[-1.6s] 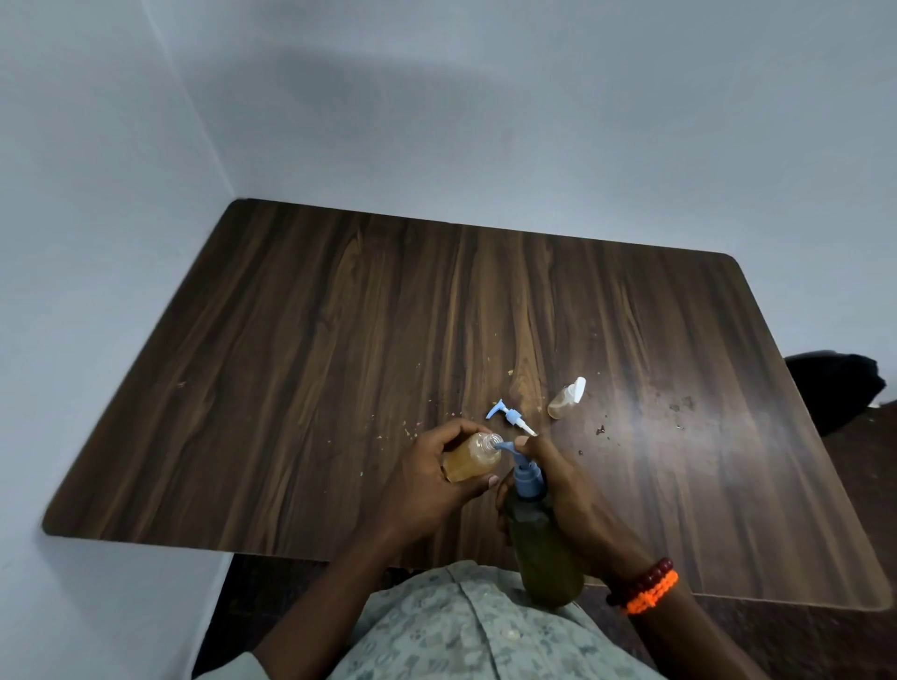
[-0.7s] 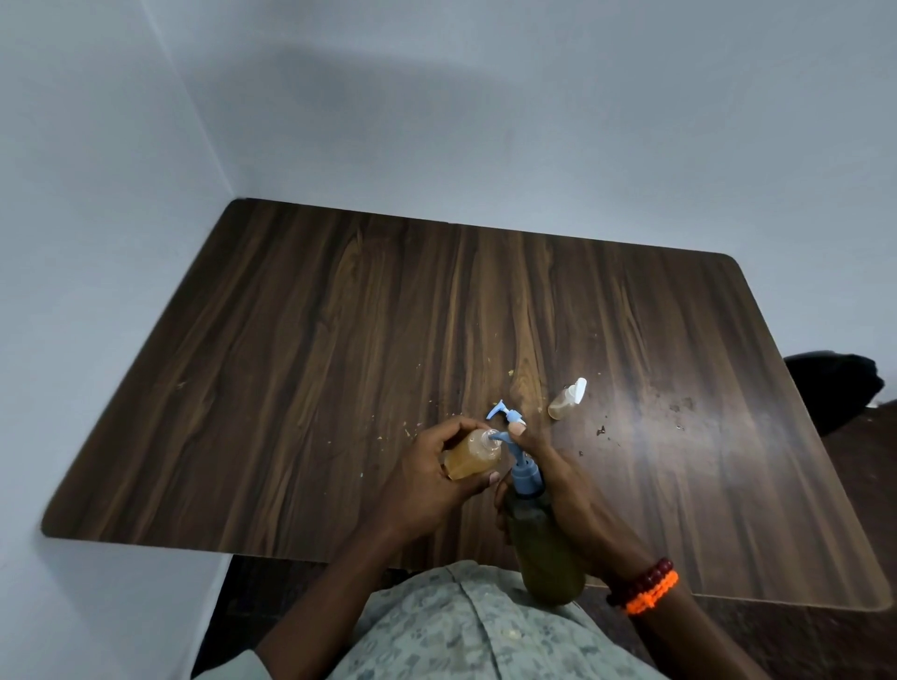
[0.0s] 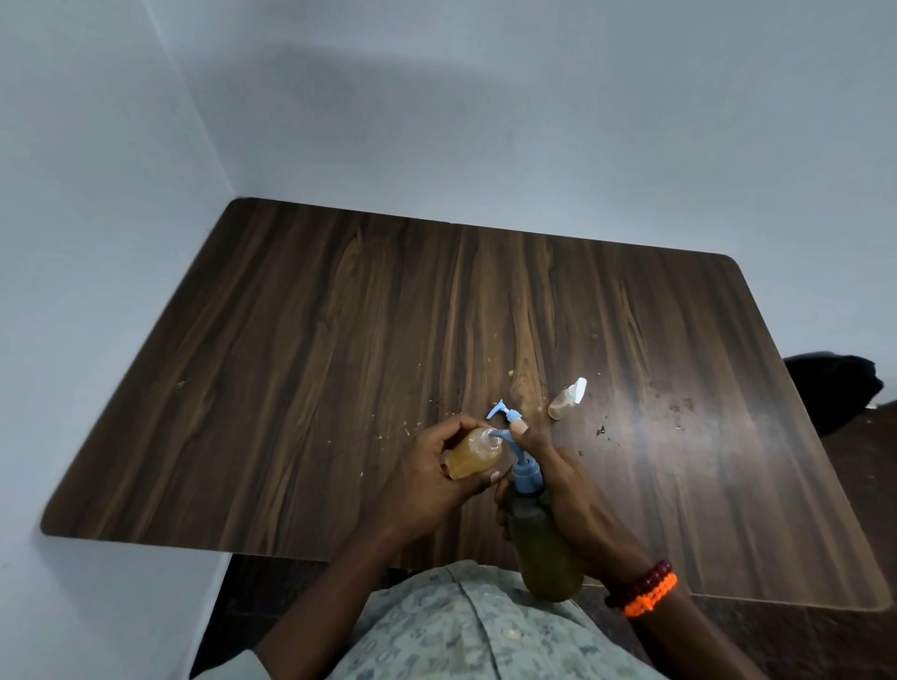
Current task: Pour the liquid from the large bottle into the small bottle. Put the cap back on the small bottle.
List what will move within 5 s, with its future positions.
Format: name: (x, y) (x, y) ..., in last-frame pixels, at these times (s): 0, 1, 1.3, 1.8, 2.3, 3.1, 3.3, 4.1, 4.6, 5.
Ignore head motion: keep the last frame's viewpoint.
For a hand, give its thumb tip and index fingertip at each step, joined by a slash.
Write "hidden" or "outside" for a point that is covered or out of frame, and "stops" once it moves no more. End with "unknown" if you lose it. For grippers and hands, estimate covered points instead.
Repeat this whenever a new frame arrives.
large pump bottle with yellow-green liquid: (541, 536) (540, 540) (540, 541) (541, 539) (539, 539) (485, 415) (449, 379) (413, 382) stops
small bottle with amber liquid: (474, 453) (474, 457) (475, 456) (476, 458) (475, 455) (415, 434) (403, 444) (406, 438) (443, 444) (449, 432)
small blue pump cap: (509, 414) (509, 414) (509, 414) (509, 414) (509, 414) (509, 414) (509, 414) (509, 414) (505, 410) (522, 350)
left hand: (503, 466)/(496, 428) (503, 467)/(495, 430) (502, 471)/(493, 433) (503, 470)/(496, 431) (501, 470)/(494, 431) (440, 449)/(425, 419) (432, 454)/(414, 426) (433, 448)/(417, 420) (467, 461)/(453, 431) (474, 448)/(461, 415)
right hand: (519, 434)/(494, 452) (506, 429)/(502, 455) (517, 434)/(505, 463) (521, 435)/(502, 461) (520, 436)/(498, 457) (462, 380)/(468, 387) (421, 355)/(430, 364) (390, 387)/(425, 340) (515, 411)/(515, 403) (518, 358)/(519, 343)

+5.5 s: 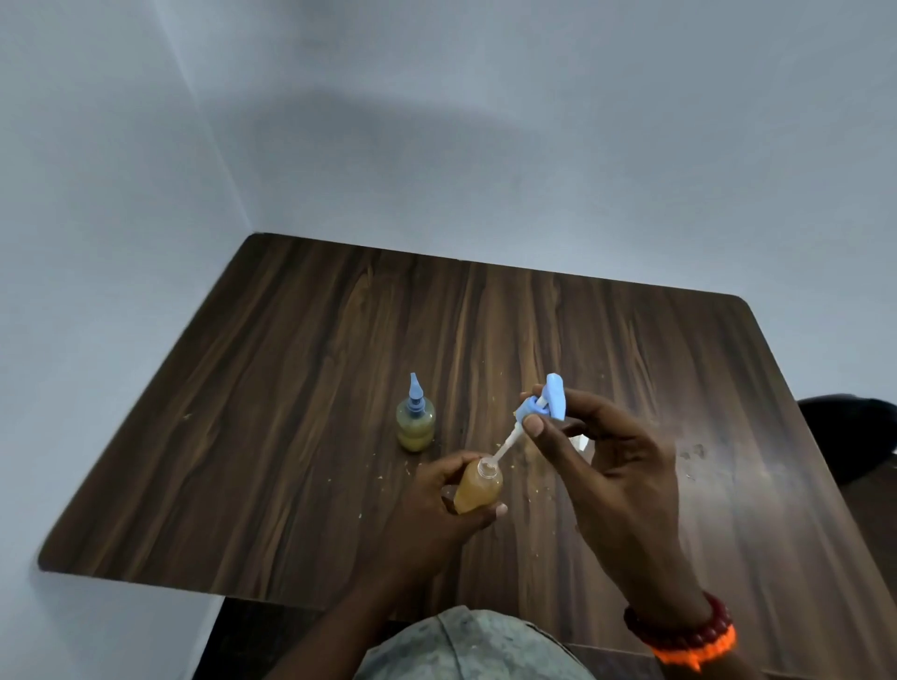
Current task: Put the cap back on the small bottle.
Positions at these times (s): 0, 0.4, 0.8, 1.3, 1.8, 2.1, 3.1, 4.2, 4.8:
small bottle with amber liquid: (478, 485) (474, 492) (477, 491) (476, 507) (483, 510) (486, 519) (486, 528) (511, 440) (508, 417)
small blue pump cap: (534, 407) (529, 421) (509, 450) (501, 471) (505, 473) (516, 483) (512, 491) (525, 416) (510, 407)
left hand: (505, 503)/(497, 466) (497, 508)/(493, 471) (508, 508)/(502, 459) (514, 507)/(510, 451) (514, 520)/(514, 464) (522, 527)/(518, 469) (527, 544)/(518, 479) (517, 460)/(521, 441) (488, 495)/(470, 460)
right hand: (538, 429)/(539, 398) (533, 436)/(534, 408) (509, 468)/(513, 434) (489, 489)/(499, 454) (497, 492)/(502, 454) (499, 501)/(504, 456) (504, 496)/(491, 476) (510, 439)/(514, 425) (496, 434)/(504, 404)

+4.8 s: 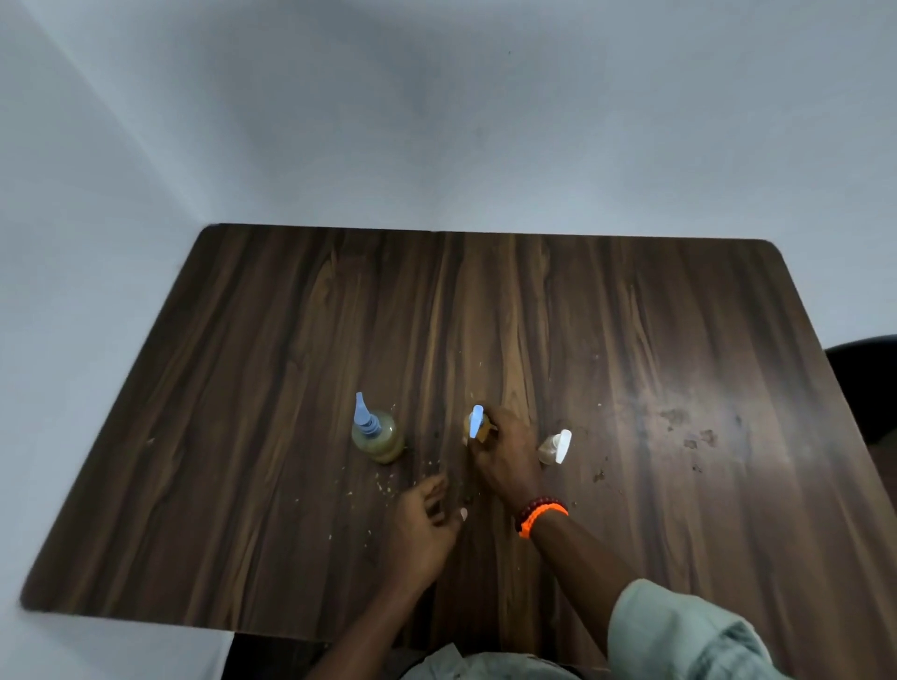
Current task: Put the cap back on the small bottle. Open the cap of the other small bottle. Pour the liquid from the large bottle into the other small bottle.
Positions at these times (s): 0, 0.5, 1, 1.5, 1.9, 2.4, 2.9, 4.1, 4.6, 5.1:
small clear bottle: (548, 451) (548, 451) (562, 463) (563, 524) (553, 525) (548, 530) (550, 526) (562, 533) (527, 546) (497, 538)
small white pump cap: (562, 446) (562, 446) (569, 447) (561, 461) (548, 459) (533, 458) (532, 461) (463, 501) (450, 509) (450, 509)
left hand: (461, 514)/(443, 472) (547, 472)/(534, 434) (573, 456)/(566, 442) (565, 477)/(568, 462) (538, 466)/(562, 464) (554, 463)/(536, 456) (534, 459)/(520, 434) (479, 482)/(425, 467) (422, 432)/(355, 413) (385, 417)/(360, 409)
right hand: (473, 440)/(481, 405) (567, 497)/(582, 457) (558, 470)/(550, 453) (553, 506)/(542, 498) (541, 511)/(526, 497) (531, 510)/(525, 504) (531, 511)/(528, 505) (544, 536)/(544, 530) (509, 553)/(508, 535) (479, 549)/(479, 521)

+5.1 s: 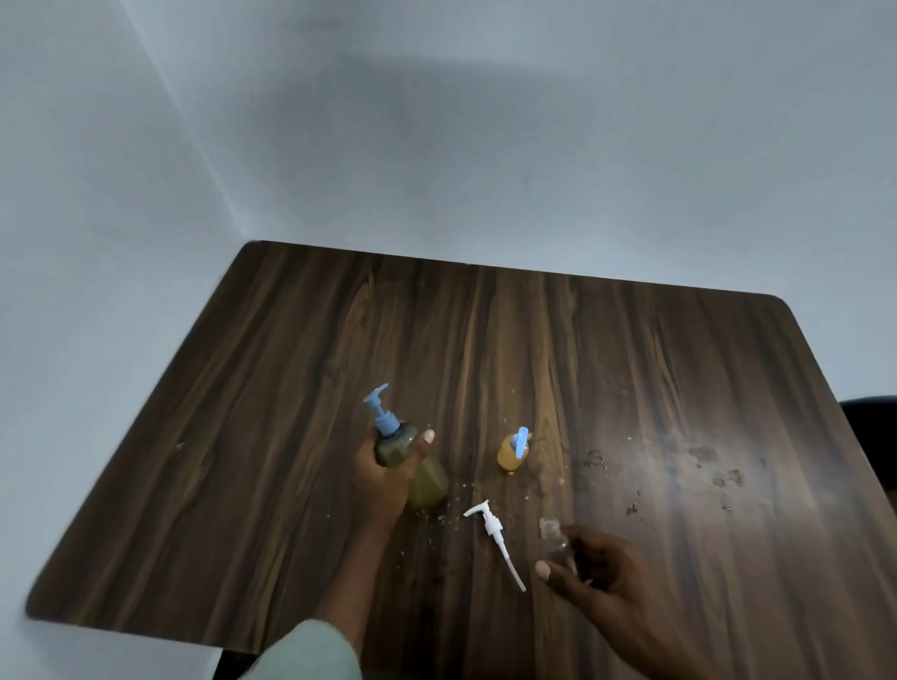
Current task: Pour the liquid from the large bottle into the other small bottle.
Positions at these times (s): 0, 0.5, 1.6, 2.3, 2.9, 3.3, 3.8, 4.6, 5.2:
large pump bottle with yellow-green liquid: (408, 460) (421, 610) (423, 637) (431, 610) (438, 620) (437, 618) (437, 618) (440, 628) (438, 632)
small clear bottle: (558, 554) (532, 561) (520, 558) (524, 539) (530, 539) (534, 531) stops
left hand: (432, 431)/(404, 423) (432, 520)/(472, 556) (487, 515)/(475, 582) (522, 519)/(478, 540) (535, 512)/(479, 543) (539, 510)/(486, 530) (545, 508)/(482, 523) (554, 515)/(487, 533) (557, 517)/(471, 538)
right hand: (540, 565)/(537, 537) (516, 566)/(513, 548) (503, 570)/(504, 545) (506, 559)/(508, 524) (509, 556)/(513, 526) (510, 551)/(516, 518) (510, 544)/(518, 506) stops

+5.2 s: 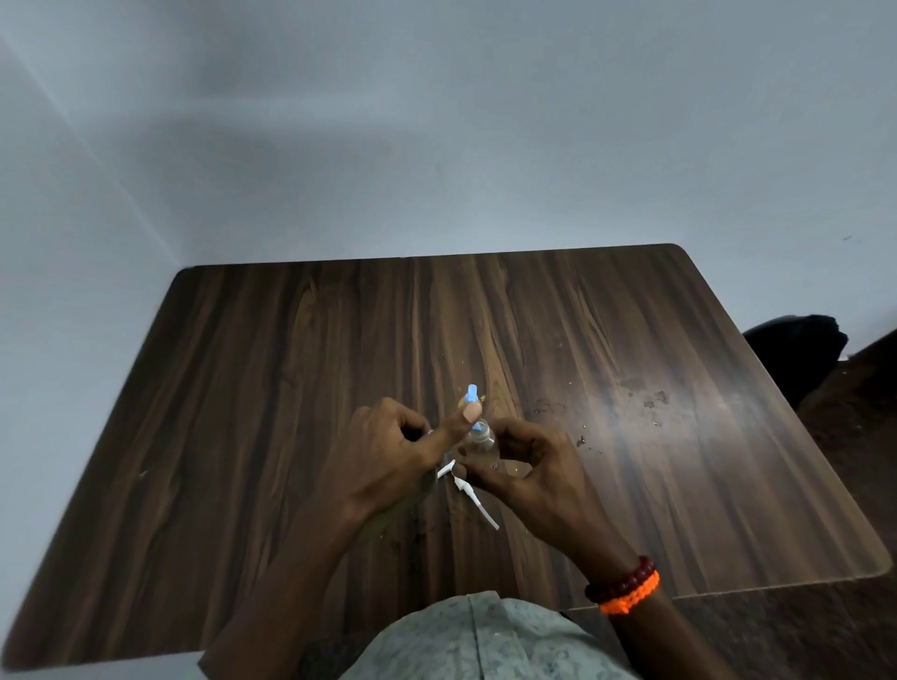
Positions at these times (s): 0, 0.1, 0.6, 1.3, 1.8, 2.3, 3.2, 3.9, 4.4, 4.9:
left hand: (483, 411)/(430, 467) (482, 412)/(436, 468) (473, 416)/(437, 467) (467, 415)/(437, 464) (470, 415)/(438, 469) (463, 412)/(437, 469) (464, 421)/(444, 463) (463, 418)/(442, 474) (481, 420)/(443, 467) (466, 416)/(437, 470)

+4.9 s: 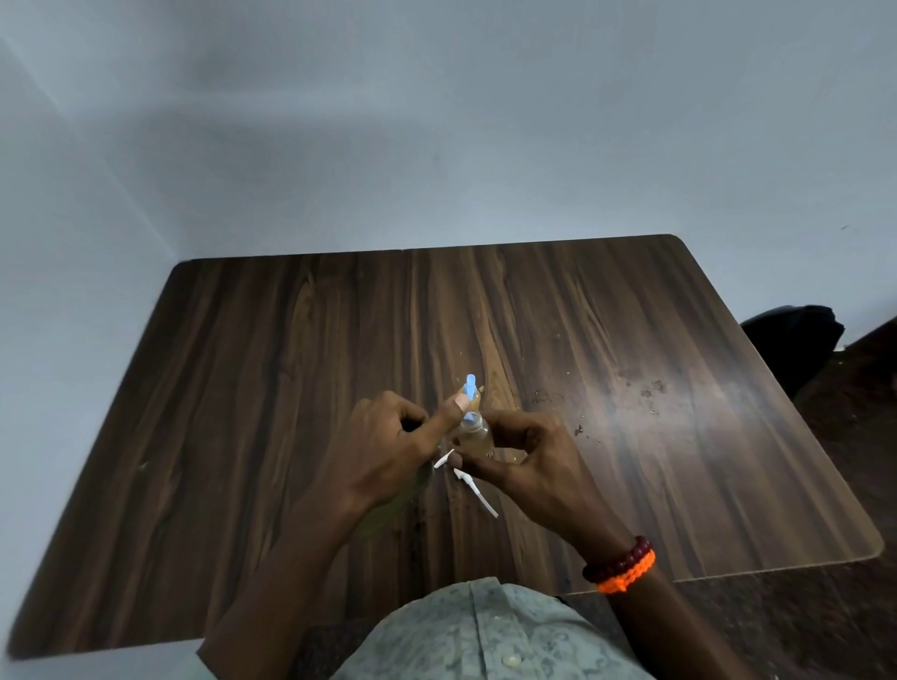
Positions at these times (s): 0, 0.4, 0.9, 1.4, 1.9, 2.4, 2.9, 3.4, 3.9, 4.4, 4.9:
small clear bottle: (474, 436) (475, 436) (474, 442) (476, 439) (476, 443) (477, 448) (485, 444) (486, 452) (490, 446) (488, 437) (491, 434)
left hand: (465, 402)/(436, 457) (469, 404)/(438, 454) (470, 407)/(440, 454) (470, 404)/(432, 457) (468, 411)/(441, 459) (483, 415)/(444, 462) (479, 410)/(448, 463) (482, 418)/(458, 465) (487, 413)/(461, 464) (484, 402)/(460, 469) (482, 398)/(456, 459)
right hand: (456, 452)/(456, 421) (458, 453)/(458, 422) (455, 453)/(455, 422) (459, 452)/(458, 422) (457, 455)/(458, 423) (461, 460)/(461, 428) (467, 460)/(466, 428) (469, 467)/(467, 433) (473, 464)/(470, 434) (471, 452)/(468, 424) (472, 447)/(469, 418)

